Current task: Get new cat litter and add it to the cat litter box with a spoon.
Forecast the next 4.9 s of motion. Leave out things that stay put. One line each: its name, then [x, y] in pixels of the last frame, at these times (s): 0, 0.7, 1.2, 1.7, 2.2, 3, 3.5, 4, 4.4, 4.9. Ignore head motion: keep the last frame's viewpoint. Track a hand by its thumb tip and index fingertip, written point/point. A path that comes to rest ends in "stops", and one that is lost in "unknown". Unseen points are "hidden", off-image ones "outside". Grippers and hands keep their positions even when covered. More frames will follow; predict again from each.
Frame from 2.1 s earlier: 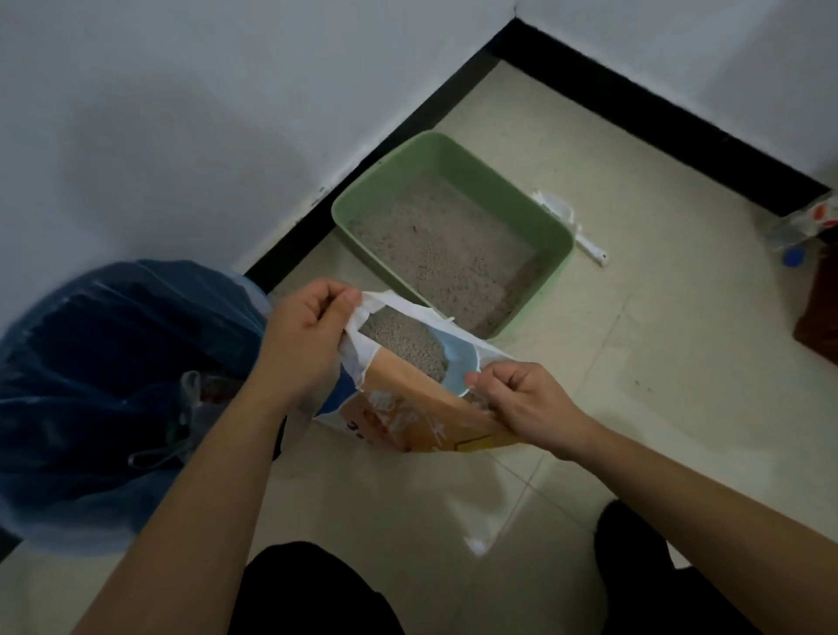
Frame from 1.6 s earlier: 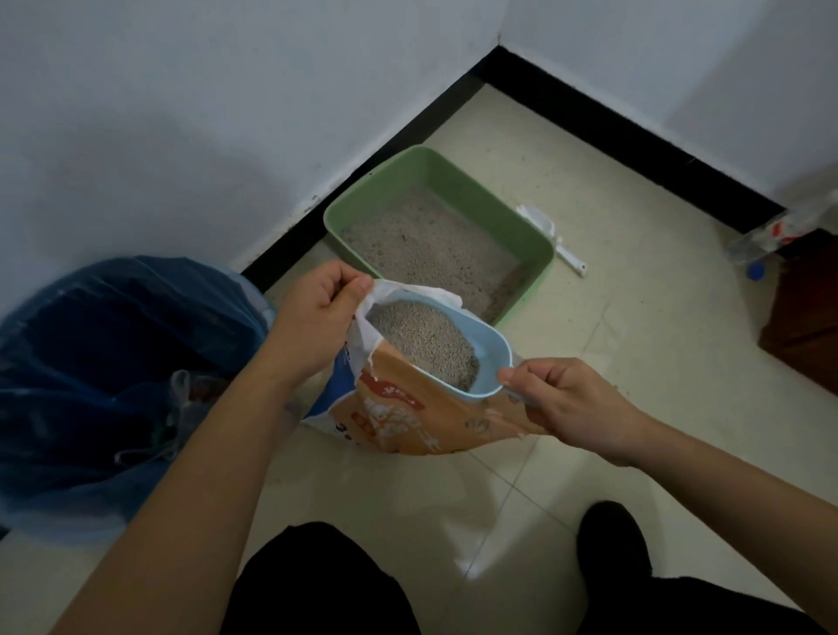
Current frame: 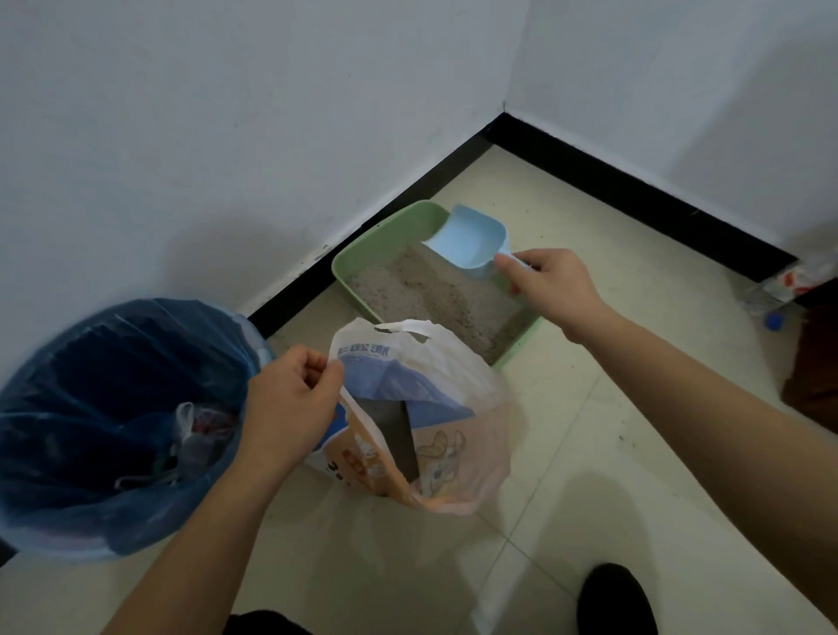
orange and white cat litter bag: [412, 419] [406, 467] [439, 463] [422, 463] [412, 451] [420, 427] [420, 425] [420, 425] [402, 441] [415, 431]
light blue plastic scoop: [474, 242] [397, 422] [398, 435] [400, 413] [449, 415] [507, 314] [489, 319] [481, 294] [462, 415] [408, 435]
left hand: [337, 360]/[335, 374] [366, 407]/[358, 426] [389, 412]/[378, 435] [342, 385]/[336, 414] [336, 364]/[327, 396] [332, 370]/[322, 395] [330, 364]/[324, 394] [328, 368]/[319, 394] [307, 361]/[309, 388] [331, 366]/[336, 369]
right hand: [500, 253]/[497, 270] [415, 460]/[408, 436] [403, 452]/[409, 458] [439, 422]/[439, 442] [509, 413]/[528, 450] [519, 340]/[519, 337] [520, 364]/[508, 332] [525, 327]/[514, 340] [519, 397]/[520, 402] [476, 395]/[511, 351]

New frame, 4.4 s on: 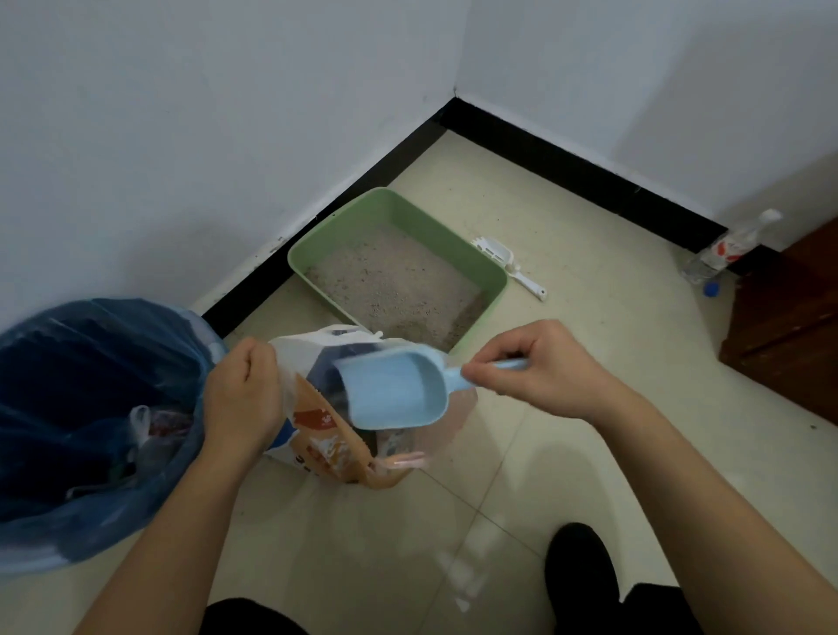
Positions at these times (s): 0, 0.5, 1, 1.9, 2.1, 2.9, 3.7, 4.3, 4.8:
orange and white cat litter bag: [360, 422] [373, 411] [333, 414] hidden hidden hidden hidden hidden hidden
left hand: [259, 350]/[262, 377] [284, 353]/[289, 356] [177, 356]/[212, 364] unknown
right hand: [468, 369]/[470, 373] [432, 373]/[464, 328] [401, 319]/[396, 356] unknown

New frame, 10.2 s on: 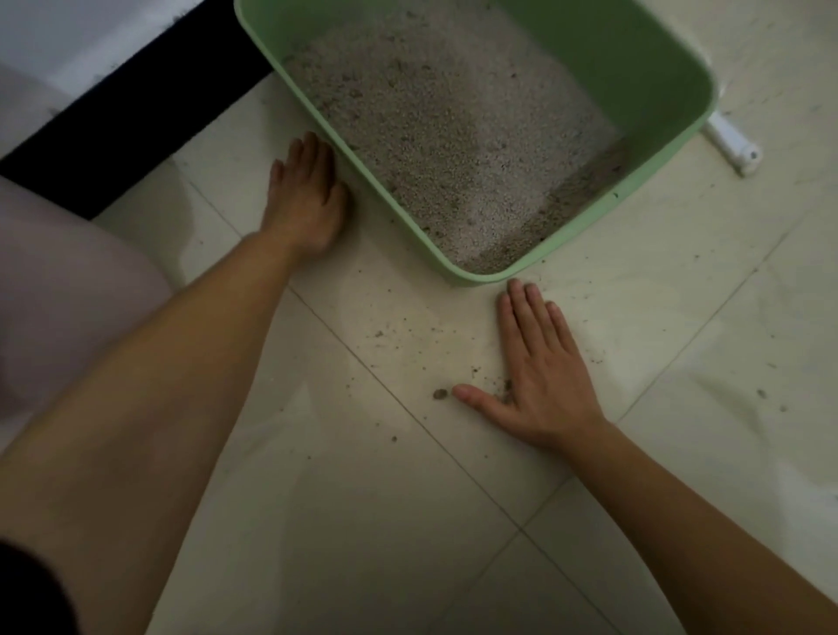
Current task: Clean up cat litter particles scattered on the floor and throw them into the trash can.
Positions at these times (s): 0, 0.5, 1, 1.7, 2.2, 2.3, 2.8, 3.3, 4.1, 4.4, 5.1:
small bunch of gray litter particles: [458, 380] [436, 375] [430, 384] [430, 384] [504, 410] [487, 415] [450, 410] [449, 419] [428, 426] [429, 428] [430, 439]
left hand: [342, 184]/[331, 157] [407, 377]/[411, 330] [342, 376]/[312, 330] [344, 362]/[323, 310] [496, 414]/[496, 350] [451, 398]/[444, 333] [332, 409]/[302, 353] [405, 418]/[388, 350] [409, 448]/[406, 417] [414, 441]/[411, 431] unknown
right hand: [459, 383]/[511, 292] [472, 367]/[510, 294] [443, 446]/[464, 357] [442, 457]/[474, 368] [652, 380]/[734, 353] [569, 393]/[638, 339] [470, 394]/[489, 331] [435, 468]/[470, 379] [434, 429]/[434, 397] [441, 428]/[440, 418] outside

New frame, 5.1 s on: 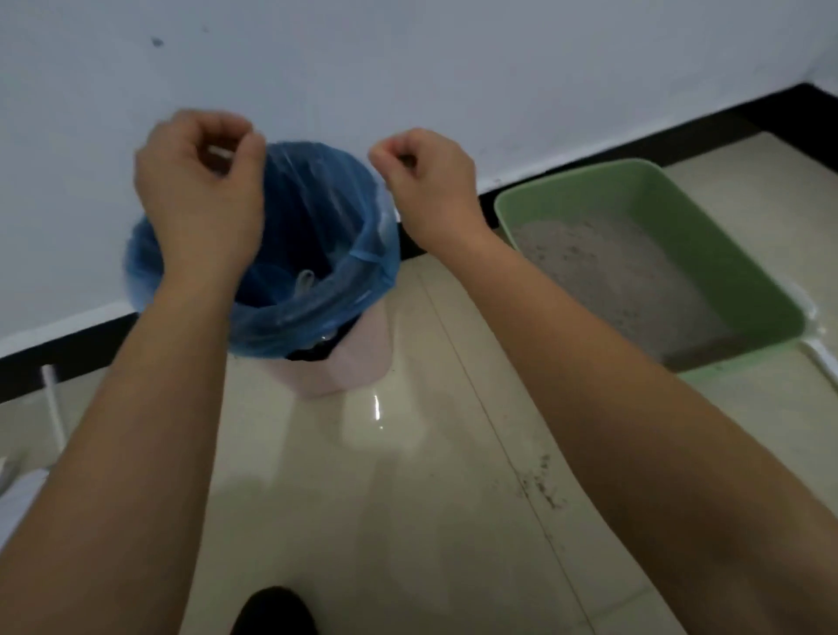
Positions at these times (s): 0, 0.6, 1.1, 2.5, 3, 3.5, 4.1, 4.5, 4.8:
small bunch of gray litter particles: [540, 482] [540, 482] [540, 482] [533, 490] [525, 495] [542, 504] [538, 505] [523, 500] [523, 500]
left hand: [253, 130]/[253, 129] [349, 185]/[346, 162] [438, 437]/[429, 399] [468, 474]/[472, 450] [471, 473]/[474, 453] [533, 511]/[522, 486] [527, 507]/[522, 501] [396, 233]/[411, 240] [248, 248]/[232, 214]
right hand: [375, 156]/[376, 164] [458, 280]/[452, 263] [553, 498]/[587, 427] [538, 510]/[537, 464] [524, 500]/[528, 497] [604, 484]/[605, 488] [592, 472]/[592, 479] [513, 254]/[513, 263] [335, 214]/[331, 213]

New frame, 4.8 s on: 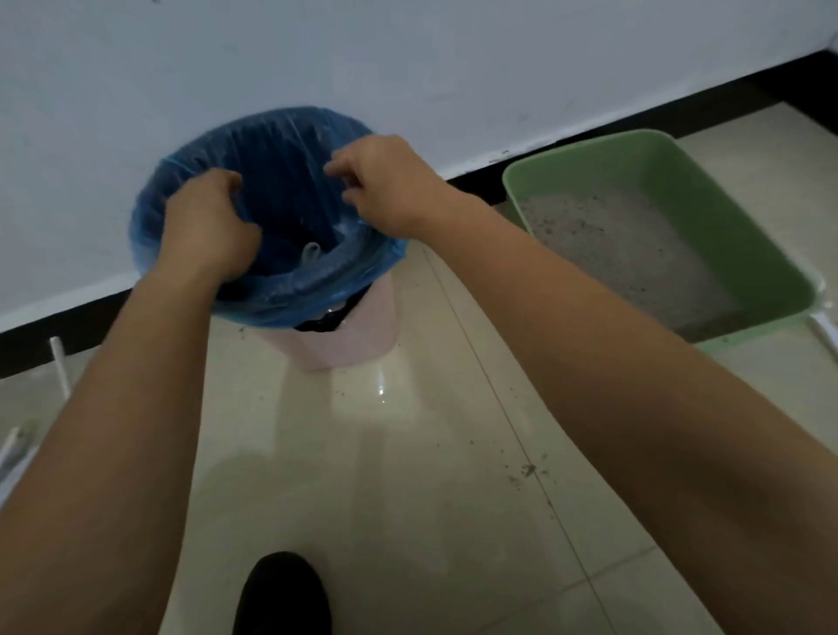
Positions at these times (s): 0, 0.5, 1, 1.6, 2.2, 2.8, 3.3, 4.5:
left hand: [257, 218]/[240, 183] [309, 190]/[282, 137] [500, 416]/[504, 410] [474, 442]/[478, 433] [515, 470]/[506, 454] [500, 481]/[501, 478] [245, 73]/[248, 78] [266, 220]/[252, 187]
right hand: [345, 183]/[340, 182] [414, 176]/[406, 148] [570, 456]/[567, 444] [522, 475]/[522, 464] [582, 459]/[581, 459] [566, 440]/[570, 441] [416, 84]/[408, 91] [348, 174]/[331, 161]

